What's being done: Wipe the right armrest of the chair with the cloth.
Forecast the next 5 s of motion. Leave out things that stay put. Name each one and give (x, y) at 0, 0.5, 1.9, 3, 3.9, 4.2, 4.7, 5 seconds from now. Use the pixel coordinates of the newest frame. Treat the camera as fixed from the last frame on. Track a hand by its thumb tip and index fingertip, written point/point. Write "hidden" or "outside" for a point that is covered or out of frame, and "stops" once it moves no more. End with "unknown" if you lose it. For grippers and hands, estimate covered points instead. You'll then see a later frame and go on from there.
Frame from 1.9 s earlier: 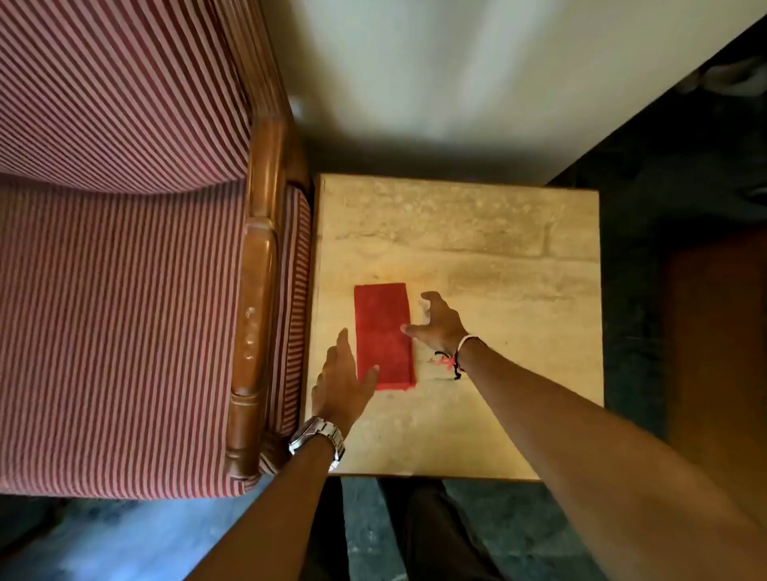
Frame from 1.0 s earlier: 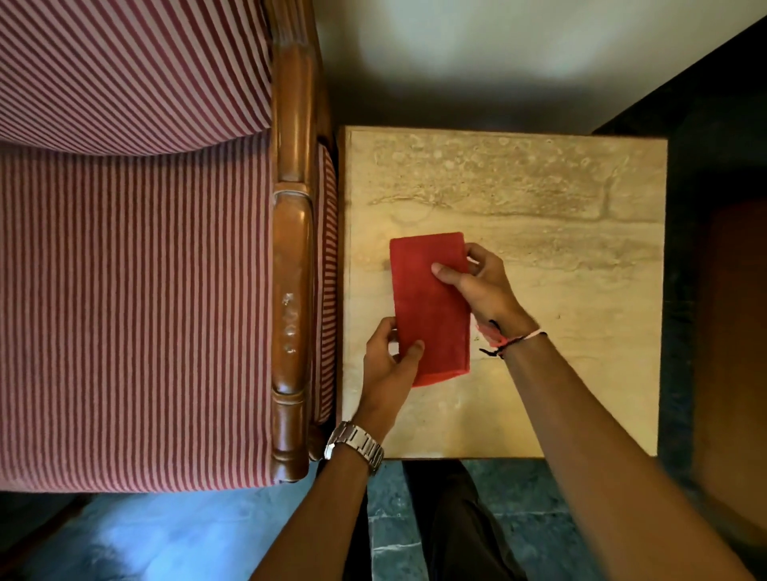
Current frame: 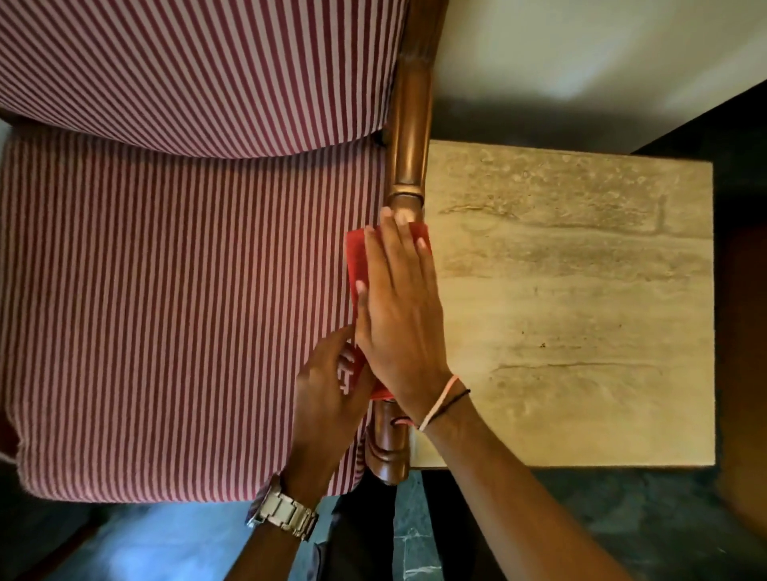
folded red cloth: (386, 309) (398, 259) (399, 278) (405, 237) (401, 250) (398, 336) (406, 283) (393, 260)
left hand: (371, 358)/(361, 331) (323, 277)/(303, 244) (320, 289)/(304, 254) (319, 290)/(303, 256) (318, 289)/(303, 255) (318, 290)/(304, 256) (389, 324)/(387, 306) (389, 306)/(374, 293)
right hand: (361, 283)/(376, 231) (380, 231)/(408, 181) (376, 257)/(413, 211) (383, 216)/(420, 167) (377, 237)/(398, 177) (368, 322)/(399, 266) (428, 245)/(455, 219) (428, 206)/(433, 202)

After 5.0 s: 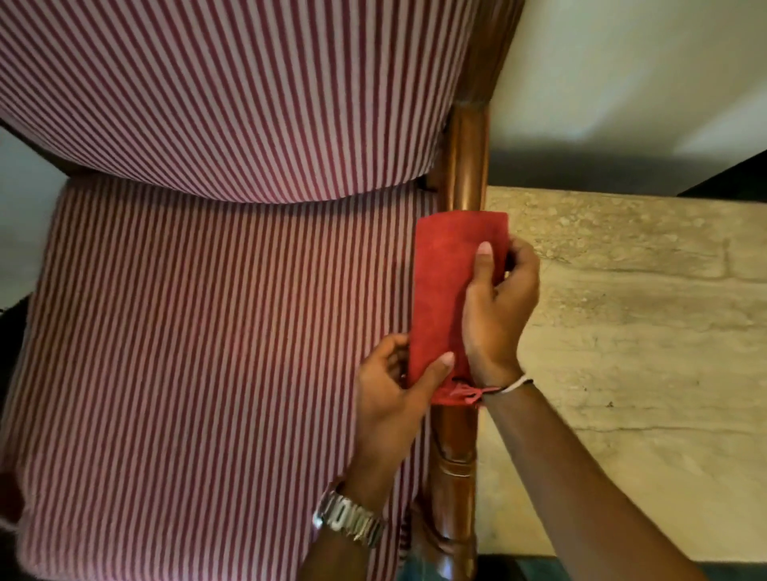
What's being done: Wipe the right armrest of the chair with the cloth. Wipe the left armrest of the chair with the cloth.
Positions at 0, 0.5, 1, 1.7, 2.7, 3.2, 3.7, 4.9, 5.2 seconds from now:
folded red cloth: (455, 307) (199, 270) outside outside outside outside outside outside outside
left hand: (447, 358)/(430, 344) (183, 336)/(167, 317) outside outside outside outside outside outside outside
right hand: (490, 248)/(493, 244) (236, 201)/(243, 184) outside (77, 322)/(110, 277) (149, 353)/(180, 310) stops

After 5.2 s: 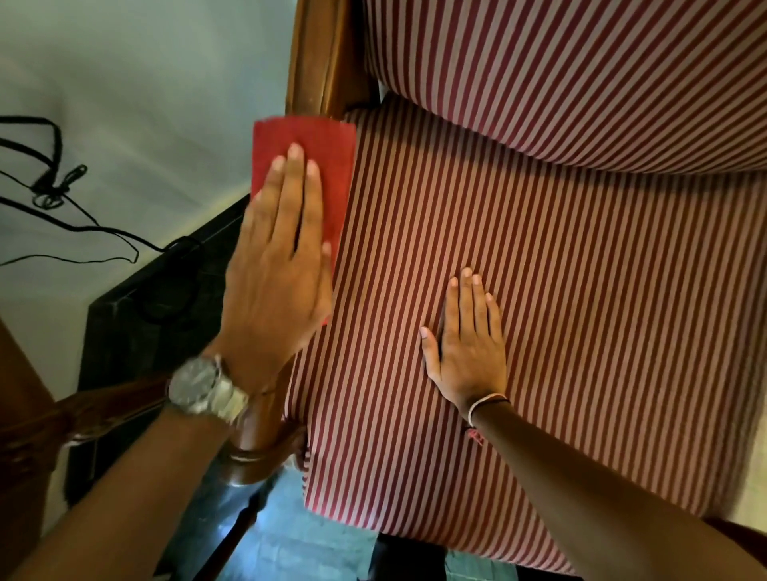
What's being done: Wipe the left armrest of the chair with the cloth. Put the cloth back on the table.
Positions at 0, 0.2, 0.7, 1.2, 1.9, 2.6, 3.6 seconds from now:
folded red cloth: (296, 223) (285, 269) (287, 249) (281, 270) (283, 277) (321, 264) outside
left hand: (323, 239)/(301, 171) (314, 290)/(289, 225) (315, 276)/(292, 211) (314, 290)/(292, 226) (314, 303)/(296, 232) (306, 317)/(266, 265) outside
right hand: (429, 323)/(460, 281) (429, 321)/(460, 279) (429, 322)/(460, 280) (427, 323)/(460, 279) (427, 301)/(439, 278) (340, 220)/(354, 206) outside

